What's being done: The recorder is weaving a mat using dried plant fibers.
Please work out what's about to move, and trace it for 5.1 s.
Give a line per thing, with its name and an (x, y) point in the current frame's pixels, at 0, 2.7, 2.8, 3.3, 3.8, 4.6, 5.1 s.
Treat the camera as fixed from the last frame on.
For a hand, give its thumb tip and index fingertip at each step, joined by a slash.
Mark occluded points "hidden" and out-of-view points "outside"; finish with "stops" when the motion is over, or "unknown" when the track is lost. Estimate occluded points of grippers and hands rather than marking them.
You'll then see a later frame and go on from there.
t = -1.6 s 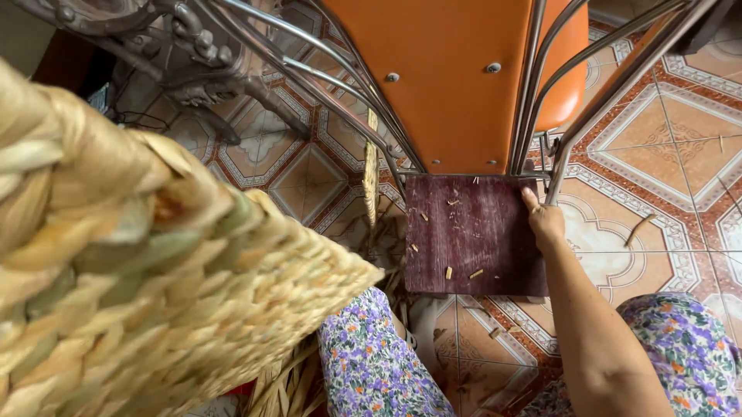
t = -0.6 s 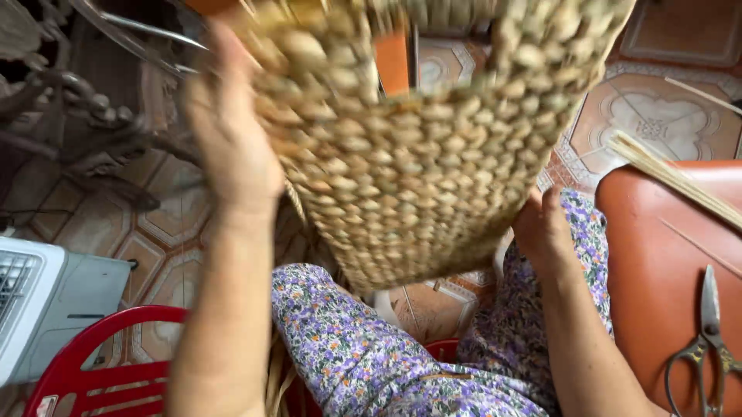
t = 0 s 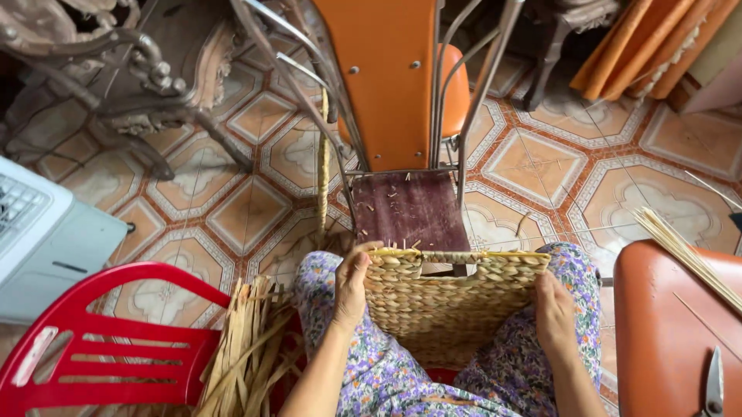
woven fiber panel with handle slot: (452, 303) (449, 254) stops
wide dried fiber strand: hidden (312, 267) (368, 283) (305, 255) hidden hidden hidden
long dried fiber strand: hidden hidden hidden hidden hidden (328, 250) (453, 274)
left hand: (365, 252)/(378, 245) (279, 285)/(282, 285) (352, 286)/(355, 285) (176, 336)/(185, 325) (253, 282)/(253, 277) (336, 292)/(336, 290) (361, 377)/(361, 381)

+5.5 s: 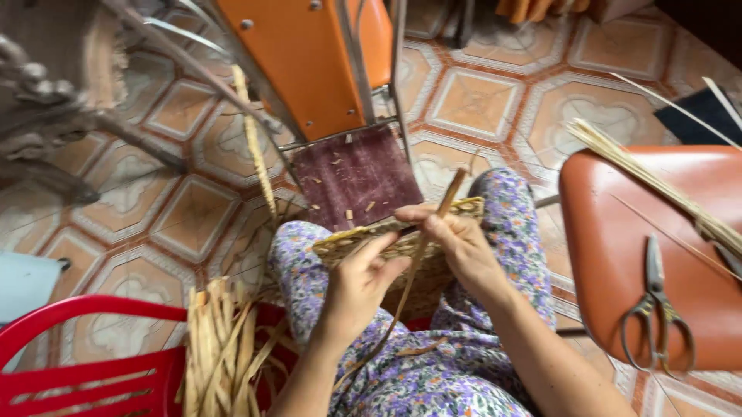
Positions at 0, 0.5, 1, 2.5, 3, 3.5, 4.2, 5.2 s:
woven fiber panel with handle slot: (406, 241) (406, 241) (406, 241) (406, 241) (406, 241) (406, 241) (406, 241) (390, 228)
metal scissors: (655, 301) (666, 292) (564, 299) (438, 281) (531, 266) (551, 276) (587, 295) hidden
long dried fiber strand: (412, 272) (440, 260) (455, 261) (236, 237) (205, 278) (288, 350) (450, 271) (361, 288)
left hand: (400, 262)/(395, 238) (436, 237)/(438, 237) (452, 254)/(451, 258) (202, 231)/(226, 225) (143, 291)/(154, 278) (278, 388)/(287, 351) (393, 328)/(391, 310) (317, 244)/(318, 238)
right hand: (433, 214)/(411, 223) (652, 321)/(682, 297) (572, 324)/(567, 282) (482, 279)/(428, 278) (535, 272)/(531, 249) unknown

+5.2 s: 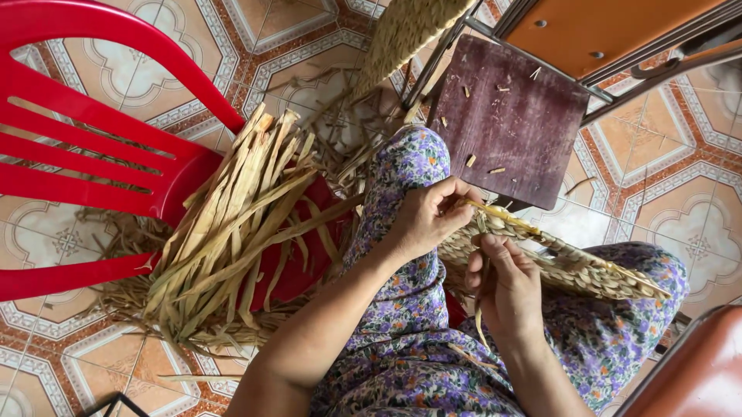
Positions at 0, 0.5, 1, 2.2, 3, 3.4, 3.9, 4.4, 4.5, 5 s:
woven fiber panel with handle slot: (556, 261) (559, 267) (564, 268) (571, 268) (573, 279) (577, 294) (561, 288) (585, 305) (580, 299) (566, 295)
long dried fiber strand: (480, 295) (476, 309) (469, 300) (473, 302) (475, 264) (429, 288) (580, 134) (595, 147) (596, 145) (512, 155)
left hand: (471, 209)/(476, 202) (473, 216)/(479, 206) (466, 214)/(480, 205) (488, 205)/(488, 202) (459, 218)/(471, 209) (474, 224)/(479, 219) (488, 226)/(481, 224) (484, 228)/(480, 222) (485, 224)/(483, 217) (488, 234)/(481, 223)
right hand: (494, 240)/(479, 242) (495, 238)/(479, 237) (491, 228)/(485, 231) (496, 228)/(465, 237) (463, 323)/(454, 300) (413, 344)/(397, 320) (615, 61)/(613, 67) (708, 65)/(704, 50) (664, 97)/(648, 91) (516, 185)/(513, 184)

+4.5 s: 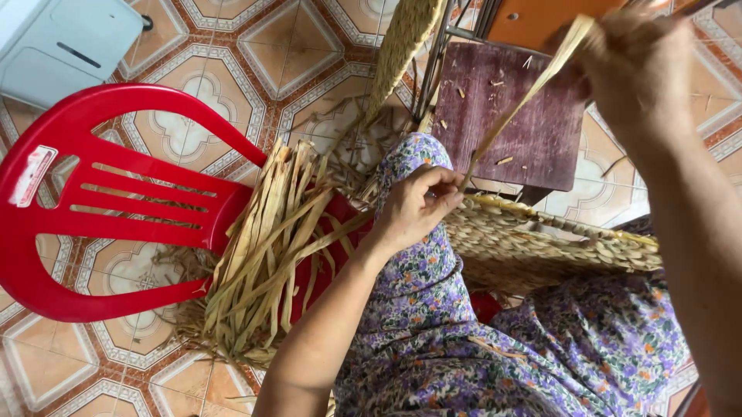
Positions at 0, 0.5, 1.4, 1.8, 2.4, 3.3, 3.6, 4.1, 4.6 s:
woven fiber panel with handle slot: (551, 243) (537, 243) (541, 245) (541, 246) (576, 249) (564, 237) (542, 249) (546, 249) (548, 250)
long dried fiber strand: (527, 98) (476, 128) (473, 137) (474, 141) (493, 148) (567, 290) (518, 105) (500, 119) (498, 145)
right hand: (571, 40)/(556, 40) (486, 155)/(485, 155) (480, 166)/(476, 165) (471, 179)/(470, 177) (474, 225)/(471, 215) (540, 258)/(534, 244) (530, 60)/(572, 6) (528, 87)/(518, 104) (496, 144)/(489, 155)

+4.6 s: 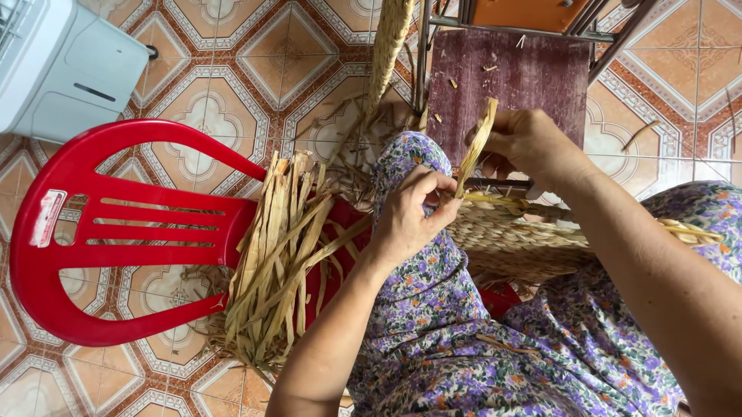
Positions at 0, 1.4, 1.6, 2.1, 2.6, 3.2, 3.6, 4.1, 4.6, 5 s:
woven fiber panel with handle slot: (539, 241) (539, 236) (539, 236) (545, 237) (539, 239) (536, 239) (541, 243) (597, 235) (558, 240) (563, 233)
long dried fiber strand: (481, 137) (510, 150) (512, 149) (529, 109) (470, 125) (468, 131) (465, 140) (465, 156) (455, 282) (497, 295)
left hand: (458, 197)/(454, 189) (464, 187)/(466, 183) (468, 179)/(463, 178) (455, 202)/(459, 180) (448, 185)/(447, 185) (460, 198)/(445, 188) (459, 200)/(439, 184) (452, 188)/(450, 191) (448, 187)/(446, 191) (450, 185)/(445, 186)
right hand: (478, 136)/(474, 147) (495, 127)/(490, 134) (497, 124)/(491, 130) (539, 50)/(527, 61) (473, 130)/(467, 142) (463, 141)/(461, 150) (455, 148)/(456, 159) (490, 186)/(493, 174) (470, 352)/(470, 347) (476, 258)/(468, 245)

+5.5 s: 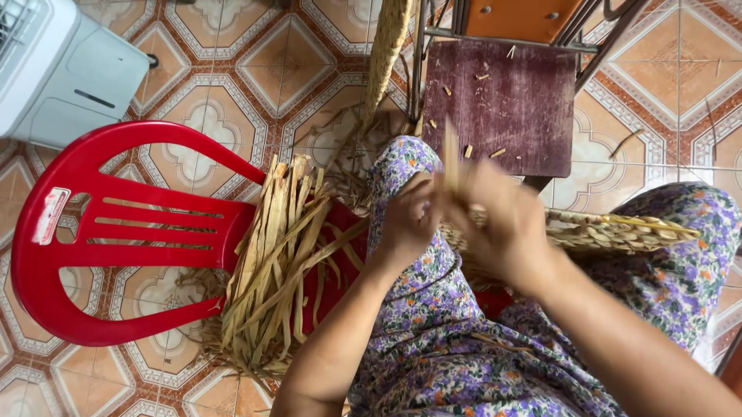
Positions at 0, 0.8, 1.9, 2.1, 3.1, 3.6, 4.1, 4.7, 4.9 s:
woven fiber panel with handle slot: (568, 235) (544, 239) (545, 241) (547, 241) (578, 240) (576, 239) (560, 235) (541, 246) (536, 246)
long dried fiber strand: (452, 168) (474, 126) (468, 136) (466, 138) (484, 146) (475, 268) (515, 296) (472, 88) (490, 120)
left hand: (451, 199)/(453, 198) (466, 201)/(462, 196) (468, 200)/(451, 188) (469, 200)/(453, 185) (458, 186)/(461, 195) (462, 185)/(462, 196) (457, 217)/(455, 195) (459, 190)/(458, 190) (457, 193)/(453, 193)
right hand: (444, 203)/(445, 169) (486, 137)/(483, 147) (473, 148)/(468, 154) (470, 151)/(462, 158) (474, 219)/(469, 198) (483, 263)/(459, 242) (506, 280)/(497, 267) (477, 87)/(462, 78) (502, 84)/(502, 78)

